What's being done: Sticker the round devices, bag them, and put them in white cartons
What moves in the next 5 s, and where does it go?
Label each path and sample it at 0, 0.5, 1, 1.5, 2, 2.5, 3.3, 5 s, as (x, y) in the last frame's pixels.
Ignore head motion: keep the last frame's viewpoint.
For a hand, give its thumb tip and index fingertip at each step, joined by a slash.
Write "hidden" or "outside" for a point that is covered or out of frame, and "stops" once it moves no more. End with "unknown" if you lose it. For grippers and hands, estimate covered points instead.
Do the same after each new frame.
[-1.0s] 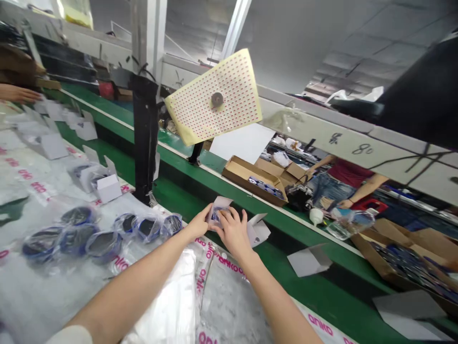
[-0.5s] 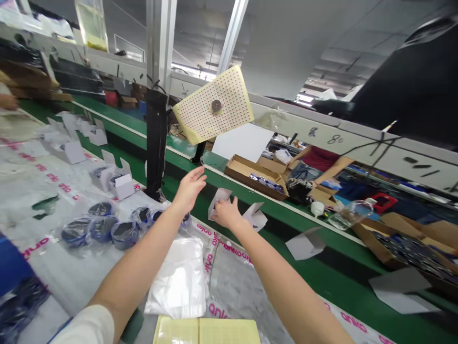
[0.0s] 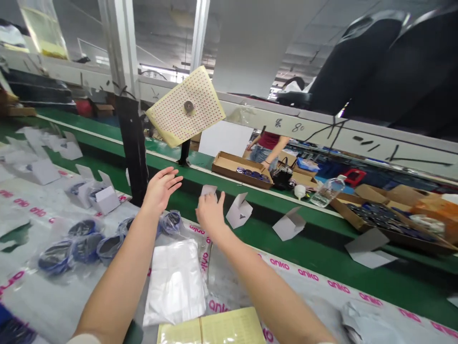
white carton: (239, 211) (239, 211) (235, 205) (231, 202) (227, 201) (225, 201) (220, 207) (218, 199)
bagged round blue device: (170, 223) (191, 215) (243, 199) (229, 205) hidden hidden (220, 205) (217, 199)
bagged round blue device: (150, 226) (150, 226) (150, 226) (150, 226) (150, 226) (150, 226) (150, 226) (274, 202)
left hand: (175, 174)/(172, 168) (196, 177)/(191, 171) (241, 217)/(232, 198) (232, 213)/(231, 201) (229, 206)/(227, 201) (221, 219)/(222, 200) (221, 230)/(225, 213) unknown
right hand: (194, 211)/(196, 203) (187, 225)/(192, 207) (240, 203)/(246, 191) (225, 216)/(227, 206) (221, 215)/(223, 207) (222, 214)/(222, 207) (227, 201)/(225, 201) (274, 200)/(278, 198)

